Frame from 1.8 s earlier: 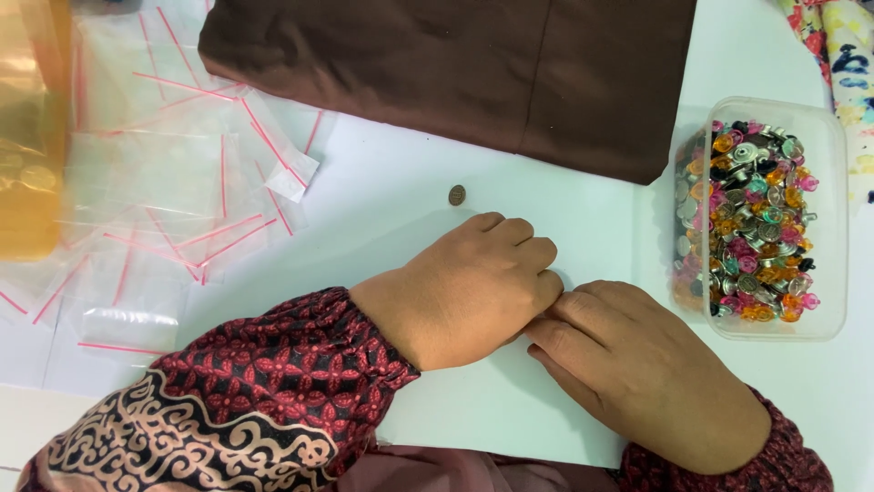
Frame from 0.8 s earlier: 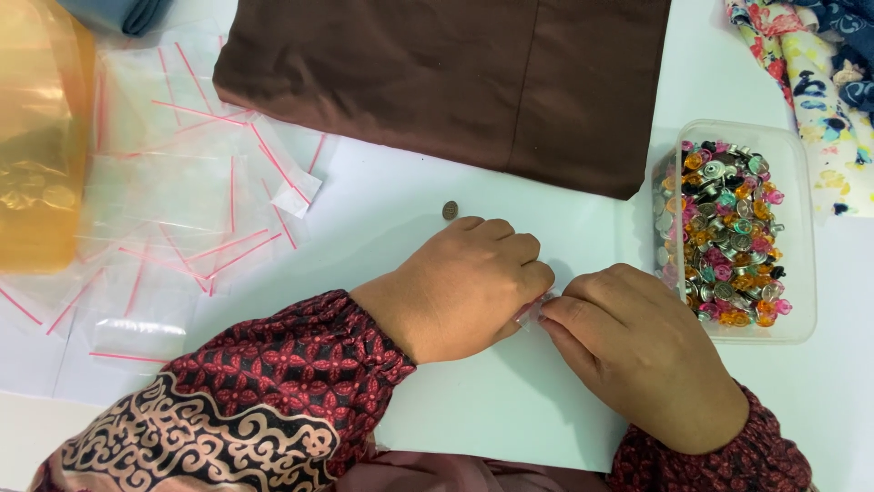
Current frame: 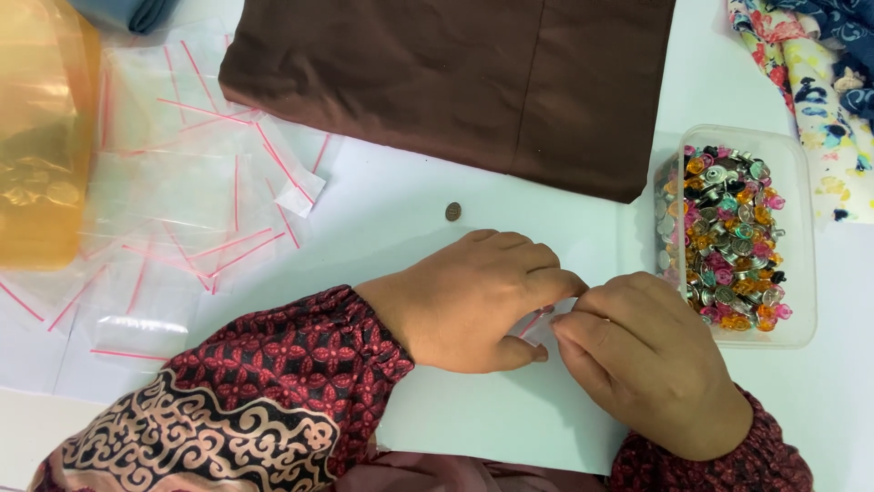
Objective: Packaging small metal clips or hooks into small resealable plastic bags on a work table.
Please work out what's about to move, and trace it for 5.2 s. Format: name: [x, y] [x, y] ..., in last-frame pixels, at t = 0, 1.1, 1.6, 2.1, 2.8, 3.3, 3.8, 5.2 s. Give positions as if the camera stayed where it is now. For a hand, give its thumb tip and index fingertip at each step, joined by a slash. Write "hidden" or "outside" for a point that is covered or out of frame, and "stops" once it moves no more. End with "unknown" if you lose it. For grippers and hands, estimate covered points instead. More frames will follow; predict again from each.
left hand: [536, 351]/[566, 305] [522, 323]/[530, 305] [521, 322]/[527, 305] [510, 321]/[521, 308] [506, 306]/[503, 321] [511, 310]/[506, 323] [508, 304]/[505, 323] [504, 302]/[506, 325]
right hand: [564, 320]/[568, 330] [545, 329]/[535, 315] [551, 326]/[534, 313] [551, 332]/[526, 318] [543, 336]/[524, 324] [534, 345]/[528, 330] [541, 336]/[530, 327] [542, 337]/[538, 338]

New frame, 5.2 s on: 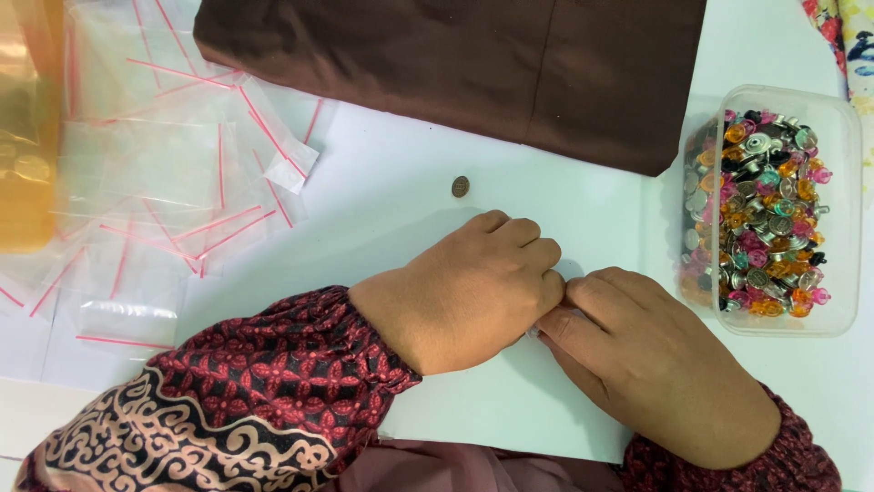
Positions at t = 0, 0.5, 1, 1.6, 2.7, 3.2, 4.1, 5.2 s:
small clear zip bag with silver metal pieces: [542, 323] [544, 316] [541, 291] [558, 281] [562, 304] [562, 299] [557, 296] [551, 308]
left hand: [512, 284]/[514, 309] [521, 288]/[520, 303] [533, 294]/[545, 261] [544, 281]/[556, 260] [563, 294]/[574, 283] [554, 293]/[566, 277] [532, 298]/[551, 271] [527, 287]/[538, 287]
right hand: [553, 322]/[550, 323] [553, 319]/[555, 321] [592, 284]/[583, 274] [578, 293]/[555, 285] [581, 305]/[561, 315] [569, 303]/[582, 316] [561, 308]/[553, 285] [542, 321]/[549, 298]

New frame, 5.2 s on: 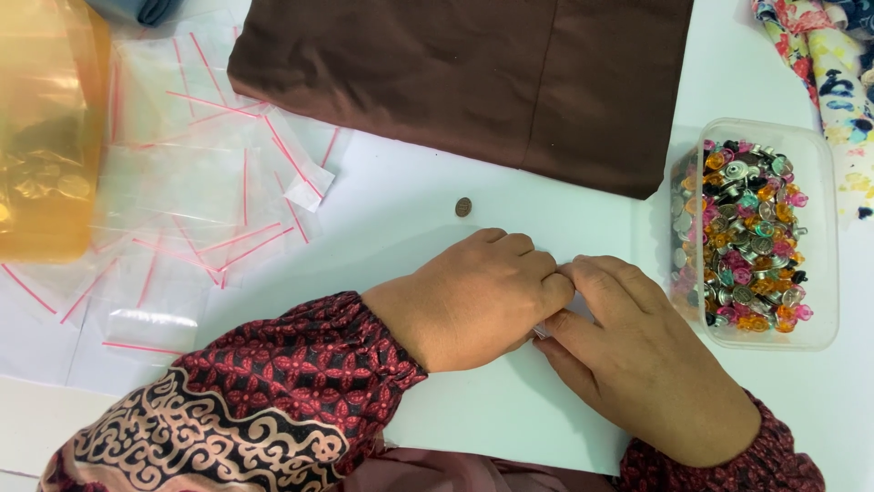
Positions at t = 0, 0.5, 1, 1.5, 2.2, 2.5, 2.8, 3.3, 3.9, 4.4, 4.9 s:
small clear zip bag with silver metal pieces: [550, 321] [551, 322] [554, 323] [559, 309] [568, 290] [563, 292] [562, 295] [555, 304] [555, 309] [556, 310] [564, 310]
left hand: [528, 301]/[538, 302] [524, 302]/[534, 305] [519, 300]/[533, 309] [534, 319]/[554, 289] [517, 269]/[554, 252] [519, 262]/[554, 258] [510, 269]/[548, 263] [521, 280]/[557, 273] [516, 283]/[546, 279] [512, 285]/[541, 283] [510, 284]/[532, 291]
right hand: [542, 333]/[548, 311] [540, 332]/[544, 316] [553, 324]/[560, 332] [568, 308]/[554, 306] [592, 291]/[593, 291] [580, 301]/[586, 304] [585, 298]/[583, 302] [577, 310]/[574, 308] [565, 325]/[556, 297] [561, 327]/[556, 300] [558, 326]/[561, 308]

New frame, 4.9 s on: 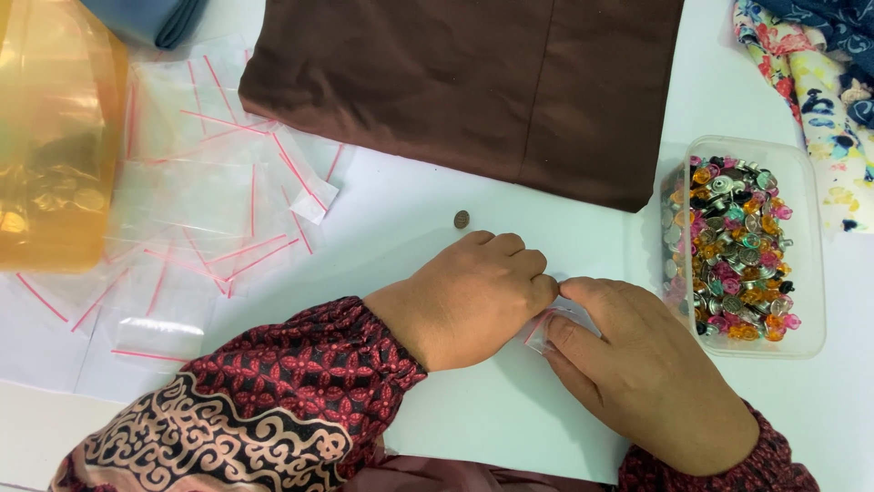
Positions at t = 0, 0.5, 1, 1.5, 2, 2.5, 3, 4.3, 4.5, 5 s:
small clear zip bag with silver metal pieces: [559, 321] [569, 308] [583, 277] [595, 245] [606, 248] [614, 236] [601, 241] [609, 259] [608, 262] [611, 267]
left hand: [507, 295]/[528, 303] [531, 298]/[558, 280] [557, 302]/[567, 287] [572, 287]/[590, 262] [561, 300]/[597, 257] [544, 279]/[576, 251] [559, 283]/[570, 275] [556, 265]/[586, 252] [558, 268]/[584, 262] [563, 273]/[586, 274]
right hand: [552, 336]/[556, 319] [581, 308]/[582, 305] [625, 292]/[632, 281] [585, 308]/[589, 283] [609, 281]/[600, 273] [602, 287]/[614, 244] [591, 291]/[593, 256] [600, 289]/[597, 266] [597, 289]/[596, 271] [597, 293]/[594, 280]

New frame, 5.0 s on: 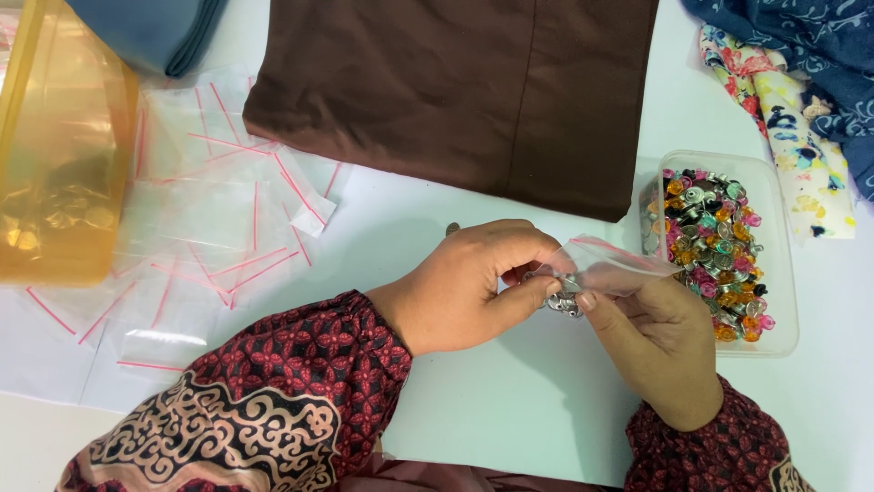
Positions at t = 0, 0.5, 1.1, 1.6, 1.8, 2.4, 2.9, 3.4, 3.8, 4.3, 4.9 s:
small clear zip bag with silver metal pieces: [595, 275] [592, 283] [596, 287] [598, 290] [594, 293] [594, 297] [596, 283] [598, 284] [591, 291] [590, 299] [552, 305]
left hand: [551, 281]/[572, 281] [551, 288]/[572, 284] [553, 293]/[576, 284] [552, 294]/[577, 287] [553, 296]/[577, 288] [551, 295]/[581, 285] [555, 284]/[574, 284] [560, 284]/[573, 283] [559, 290]/[569, 288] [557, 288]/[577, 289] [536, 261]/[564, 261]
right hand: [584, 301]/[581, 288] [579, 307]/[575, 296] [580, 307]/[577, 292] [581, 313]/[588, 278] [580, 315]/[598, 259] [575, 318]/[601, 259] [582, 304]/[577, 306] [582, 302]/[580, 313] [582, 310]/[578, 267] [579, 308]/[577, 292] [555, 320]/[574, 286]

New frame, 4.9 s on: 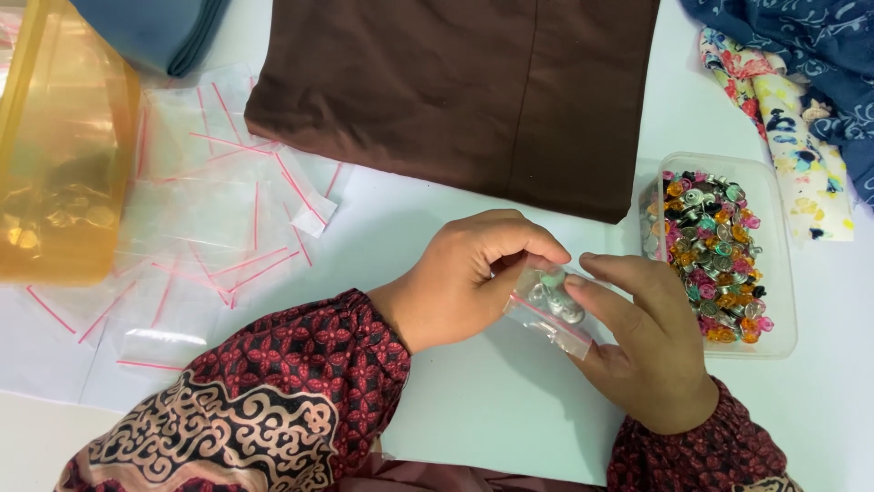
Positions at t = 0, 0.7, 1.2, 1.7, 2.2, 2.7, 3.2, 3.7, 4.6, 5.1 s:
small clear zip bag with silver metal pieces: [552, 306] [580, 287] [575, 296] [568, 299] [568, 306] [567, 307] [567, 303] [567, 313] [556, 304] hidden
left hand: [535, 262]/[563, 262] [562, 289]/[572, 284] [561, 286]/[563, 294] [549, 288]/[557, 294] [557, 294]/[563, 301] [553, 293]/[556, 306] [548, 291]/[560, 295] [555, 301]/[550, 314] [571, 306]/[580, 266] [577, 357]/[633, 340]
right hand: [554, 321]/[573, 287] [596, 297]/[587, 278] [595, 298]/[580, 286] [584, 300]/[580, 287] [591, 302]/[585, 298] [588, 304]/[584, 298] [586, 302]/[585, 282] [581, 306]/[574, 307] [576, 301]/[579, 262] [571, 306]/[570, 268]

